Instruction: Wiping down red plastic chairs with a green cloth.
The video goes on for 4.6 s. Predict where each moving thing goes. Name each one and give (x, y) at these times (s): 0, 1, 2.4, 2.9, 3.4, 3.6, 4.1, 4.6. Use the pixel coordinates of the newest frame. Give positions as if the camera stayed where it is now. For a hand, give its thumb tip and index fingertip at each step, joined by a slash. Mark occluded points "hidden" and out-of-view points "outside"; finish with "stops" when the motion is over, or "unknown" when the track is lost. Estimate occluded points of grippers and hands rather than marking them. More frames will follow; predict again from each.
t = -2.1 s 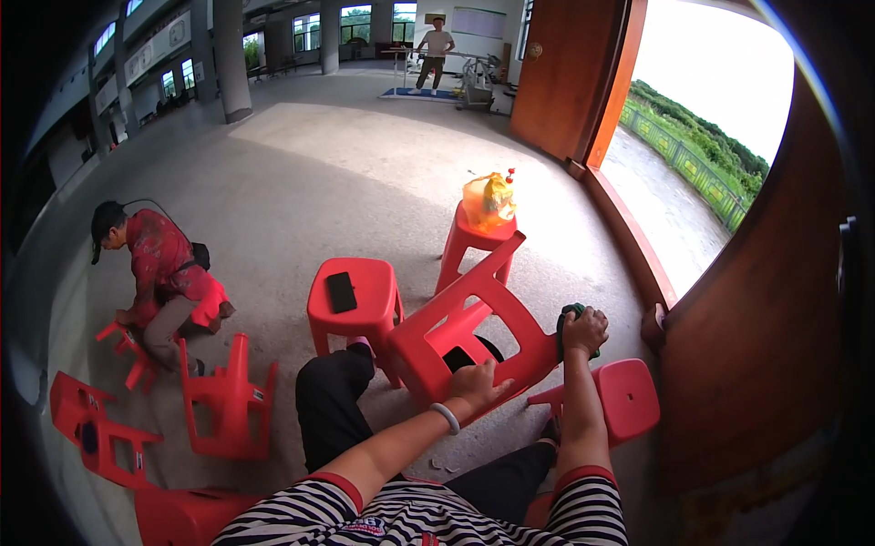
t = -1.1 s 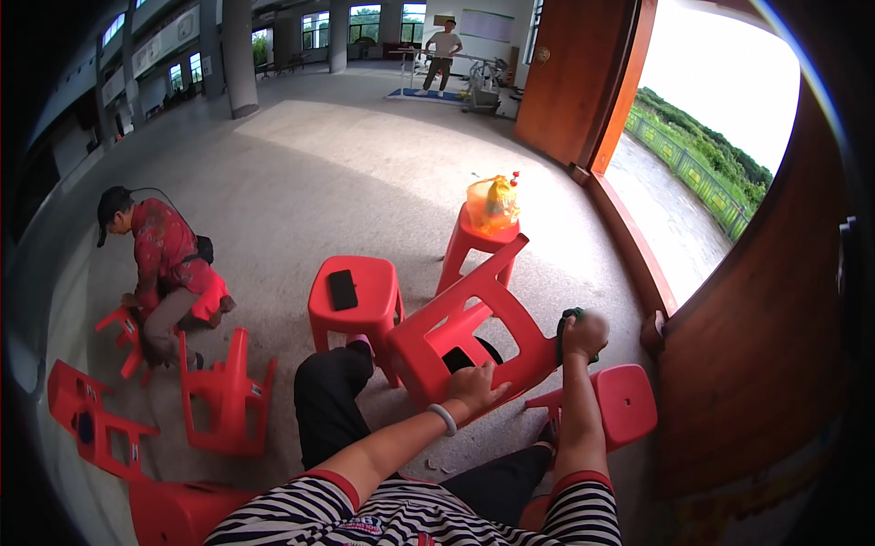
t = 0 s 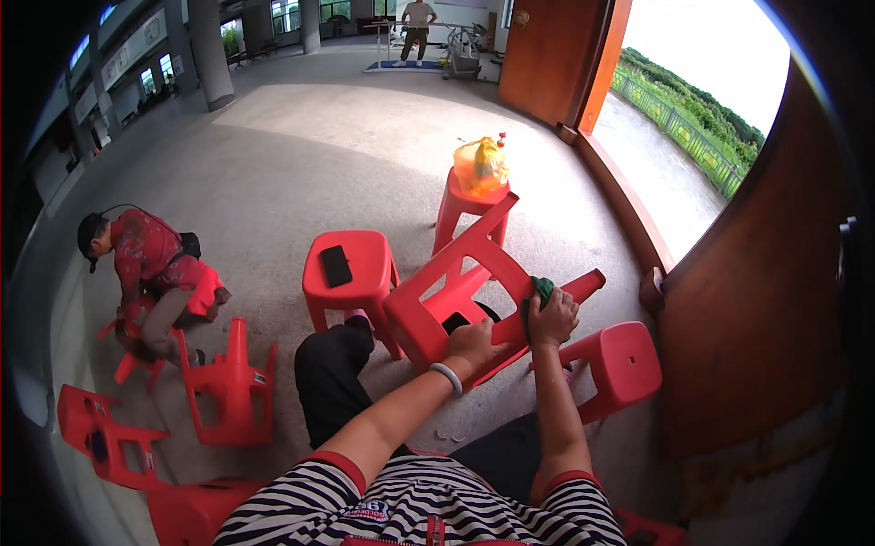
green cloth: (539, 296) (572, 286) (550, 290) (576, 282) (571, 285) (573, 278) (569, 289) (566, 288)
right hand: (537, 295)/(554, 292) (569, 284)/(584, 282) (544, 289)/(556, 284) (572, 283)/(584, 279) stops

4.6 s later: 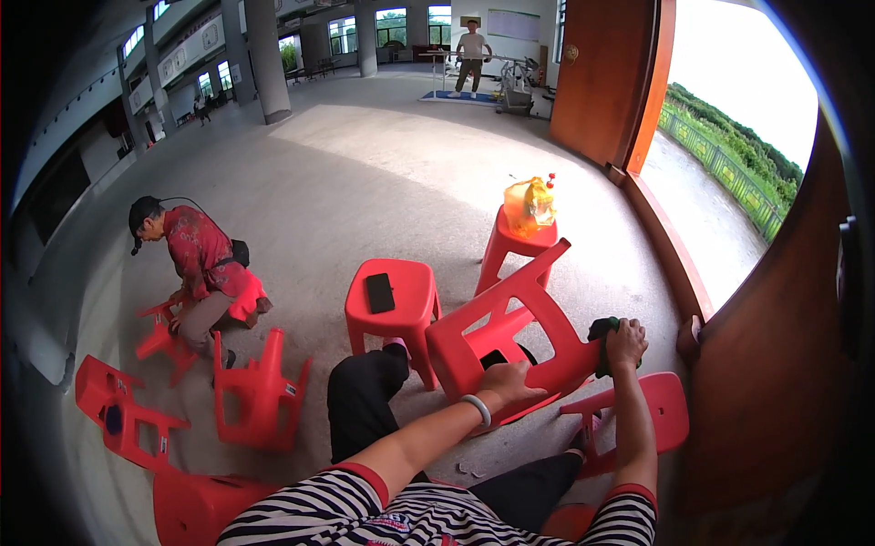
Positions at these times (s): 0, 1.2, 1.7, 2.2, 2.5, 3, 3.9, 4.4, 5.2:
green cloth: (604, 334) (603, 341) (598, 335) (597, 336) (592, 335) (593, 335) (602, 335) (558, 349) (561, 353)
right hand: (613, 332)/(621, 328) (601, 342)/(612, 337) (602, 336)/(612, 332) (595, 340)/(607, 335) (596, 334)/(604, 332) (591, 337)/(600, 332) (597, 340)/(609, 334) (558, 365)/(573, 352) (556, 369)/(573, 359)

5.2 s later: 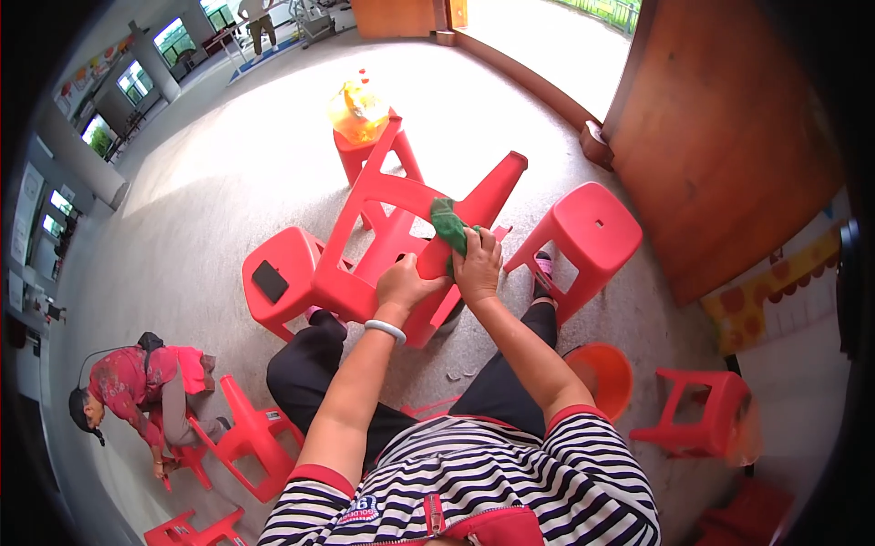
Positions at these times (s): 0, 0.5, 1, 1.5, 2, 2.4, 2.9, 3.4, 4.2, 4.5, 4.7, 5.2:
red plastic stool: (403, 243) (410, 237) (393, 231) (401, 247) (421, 264) (421, 254) (437, 252) (431, 252) (437, 255) (435, 255) stops
green cloth: (451, 229) (503, 171) (464, 211) (466, 212) (390, 214) (370, 235) (371, 233) (365, 279) (372, 217) (363, 191) (360, 190) (360, 268)
left hand: (450, 281)/(415, 270) (450, 277)/(418, 266) (456, 272)/(422, 263) (453, 276)/(424, 270) (394, 249)/(406, 254) (365, 264)/(387, 271) (373, 265)/(394, 269) (370, 273)/(388, 270) (368, 272)/(391, 272) (365, 272)/(390, 279) (365, 269)/(391, 279) (367, 274)/(384, 271)
right hand: (456, 247)/(467, 228) (500, 177)/(510, 168) (469, 225)/(478, 210) (471, 220)/(479, 206) (396, 220)/(395, 199) (355, 249)/(352, 231) (359, 248)/(355, 229) (379, 292)/(372, 266) (354, 224)/(352, 207) (348, 197)/(349, 181) (348, 195)/(350, 180) (368, 278)/(351, 261)

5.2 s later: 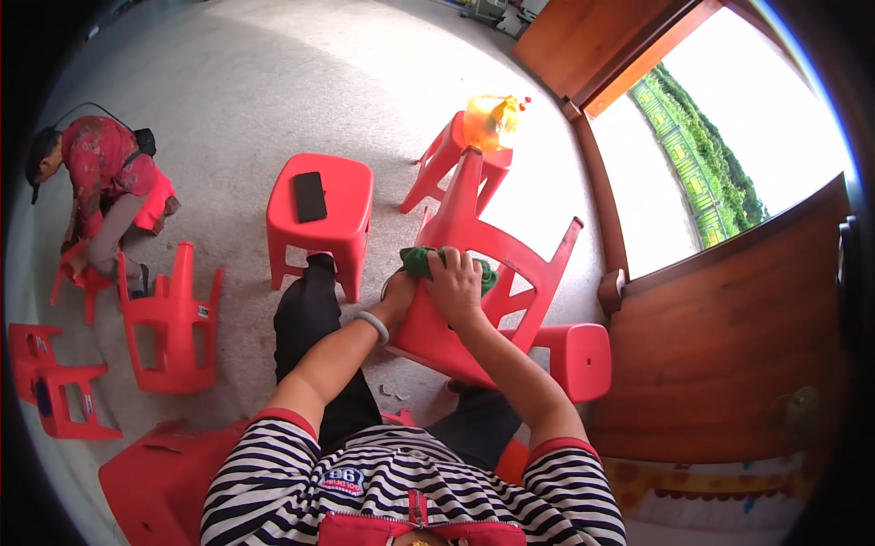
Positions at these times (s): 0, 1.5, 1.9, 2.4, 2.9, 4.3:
green cloth: (433, 265) (477, 179) (468, 222) (412, 276) (469, 211) (438, 268)
right hand: (431, 278)/(434, 254) (463, 172)/(471, 165) (445, 231)/(450, 214) (429, 298)/(430, 275) (466, 209)/(474, 198) (446, 279)/(449, 264)

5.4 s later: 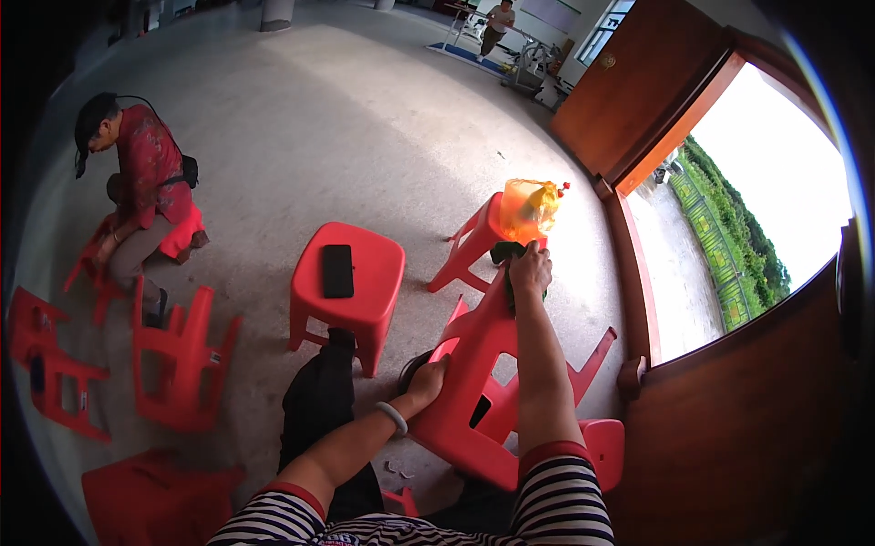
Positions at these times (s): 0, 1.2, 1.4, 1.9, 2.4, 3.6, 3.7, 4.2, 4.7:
green cloth: (511, 258) (511, 313) (532, 331) (543, 340) (543, 339) (543, 338) (545, 339) (556, 295) (531, 343)
right hand: (513, 254)/(529, 250) (511, 328)/(519, 321) (532, 345)/(543, 339) (545, 352)/(555, 348) (543, 352)/(554, 347) (540, 346)/(551, 343) (539, 342)/(551, 339) (576, 274)/(586, 264) (525, 353)/(548, 330)

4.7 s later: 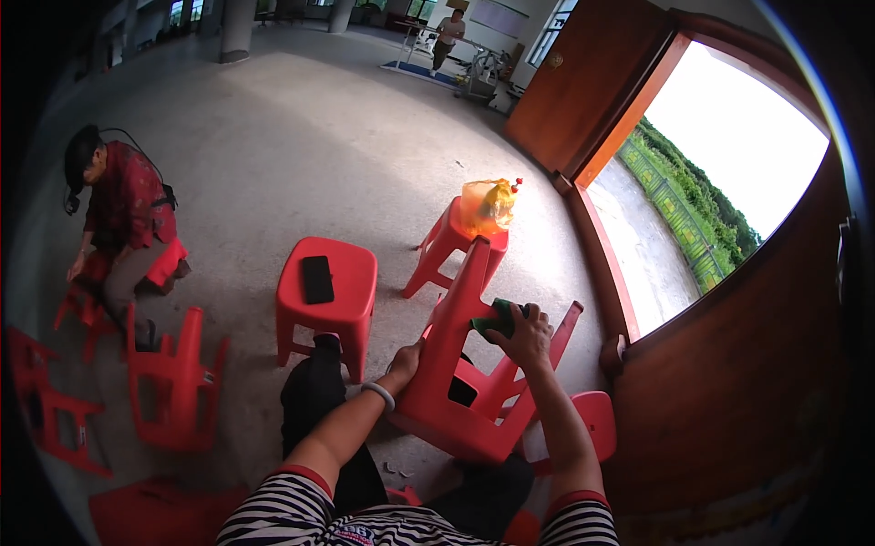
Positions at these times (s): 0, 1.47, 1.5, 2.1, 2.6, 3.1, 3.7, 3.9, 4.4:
green cloth: (499, 321) (453, 315) (451, 314) (479, 271) (476, 278) (442, 325) (470, 259) (471, 253) (463, 303)
right hand: (494, 331)/(513, 307) (457, 312)/(467, 300) (457, 311)/(467, 299) (479, 260)/(490, 254) (478, 268)/(483, 266) (446, 339)/(448, 330) (470, 256)/(473, 251) (474, 252)/(480, 243) (452, 311)/(461, 301)

